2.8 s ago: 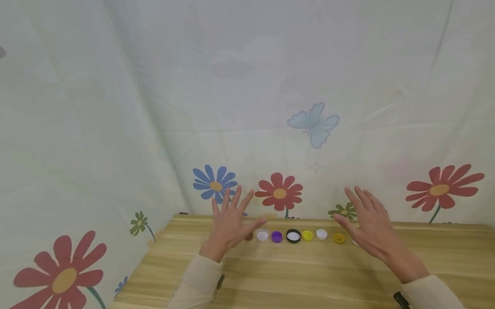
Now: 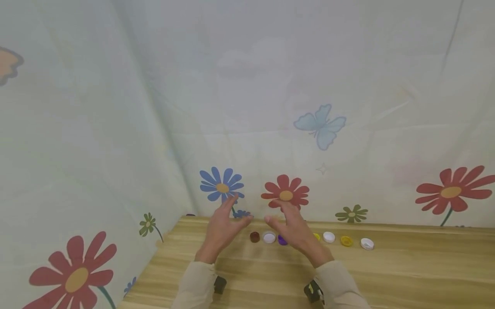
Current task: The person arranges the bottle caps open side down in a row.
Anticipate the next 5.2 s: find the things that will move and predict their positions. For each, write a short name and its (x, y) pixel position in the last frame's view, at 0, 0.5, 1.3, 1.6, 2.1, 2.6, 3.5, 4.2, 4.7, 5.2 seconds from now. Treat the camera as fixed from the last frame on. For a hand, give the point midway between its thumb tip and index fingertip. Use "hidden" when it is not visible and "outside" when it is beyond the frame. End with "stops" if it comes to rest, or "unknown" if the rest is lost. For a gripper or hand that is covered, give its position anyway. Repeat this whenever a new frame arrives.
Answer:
left hand: (240, 204) (242, 210) (242, 219) (242, 222) (244, 225) (247, 232) (247, 235) (247, 234) (248, 229) (249, 230)
right hand: (264, 208) (262, 212) (259, 219) (255, 221) (254, 223) (250, 227) (249, 235) (249, 233) (249, 228) (251, 227)

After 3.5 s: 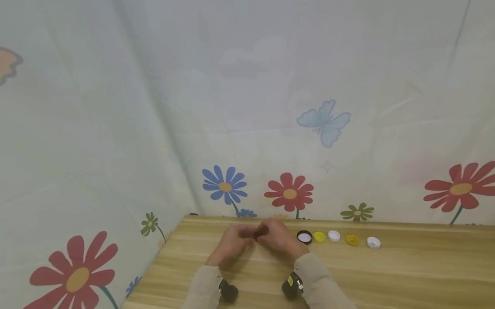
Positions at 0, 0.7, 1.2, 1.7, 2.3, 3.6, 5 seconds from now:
brown bottle cap: (257, 234) (256, 233) (257, 230) (257, 231) (258, 234) (255, 240) (254, 254)
left hand: (250, 235) (251, 234) (251, 228) (252, 229) (253, 232) (251, 238) (250, 254)
right hand: (252, 234) (252, 233) (252, 227) (254, 226) (255, 232) (252, 239) (253, 253)

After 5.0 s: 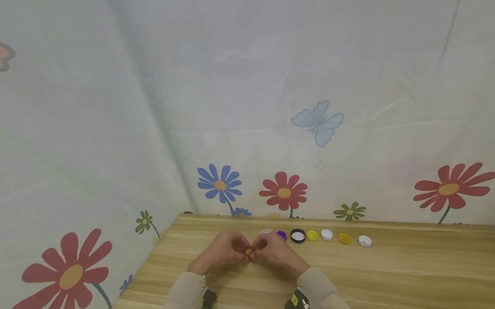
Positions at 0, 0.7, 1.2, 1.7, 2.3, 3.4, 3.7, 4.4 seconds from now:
left hand: (244, 252) (244, 254) (246, 245) (255, 233) (257, 231) (253, 230) (252, 228) (256, 226)
right hand: (247, 251) (246, 251) (248, 243) (259, 227) (263, 231) (260, 230) (258, 229) (263, 227)

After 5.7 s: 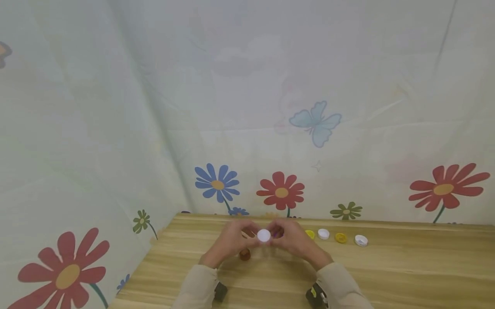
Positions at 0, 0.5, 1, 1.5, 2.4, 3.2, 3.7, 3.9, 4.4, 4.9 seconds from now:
white bottle cap: (264, 235) (264, 244) (264, 251) (265, 253) stops
left hand: (259, 234) (259, 244) (259, 251) (260, 253) (258, 254) (265, 229) (270, 230) (270, 232) stops
right hand: (261, 235) (261, 244) (262, 251) (262, 253) (263, 253) (273, 228) (276, 231) stops

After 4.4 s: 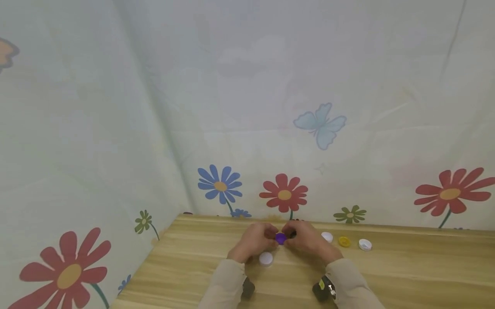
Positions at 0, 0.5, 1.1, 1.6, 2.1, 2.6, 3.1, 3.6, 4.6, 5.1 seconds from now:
purple bottle cap: (281, 239) (281, 238) (281, 234) (282, 233) (282, 233) (283, 232) (282, 233) (283, 236) (284, 249) (283, 253)
left hand: (272, 236) (274, 238) (274, 231) (276, 231) (275, 230) (276, 230) (277, 232) (278, 235) (278, 249) (277, 253)
right hand: (278, 236) (278, 237) (278, 232) (280, 233) (280, 232) (281, 229) (279, 231) (279, 235) (279, 249) (281, 253)

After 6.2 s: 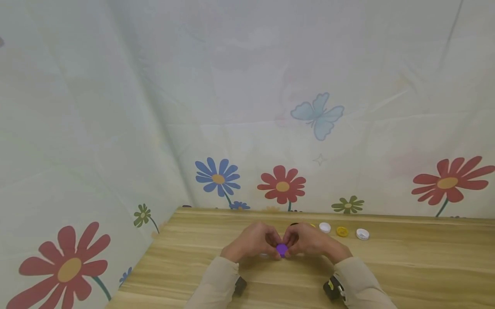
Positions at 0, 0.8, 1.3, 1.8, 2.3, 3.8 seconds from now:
left hand: (275, 248) (276, 249) (278, 245) (279, 233) (282, 223) (287, 230)
right hand: (280, 248) (280, 249) (281, 247) (284, 232) (290, 220) (292, 229)

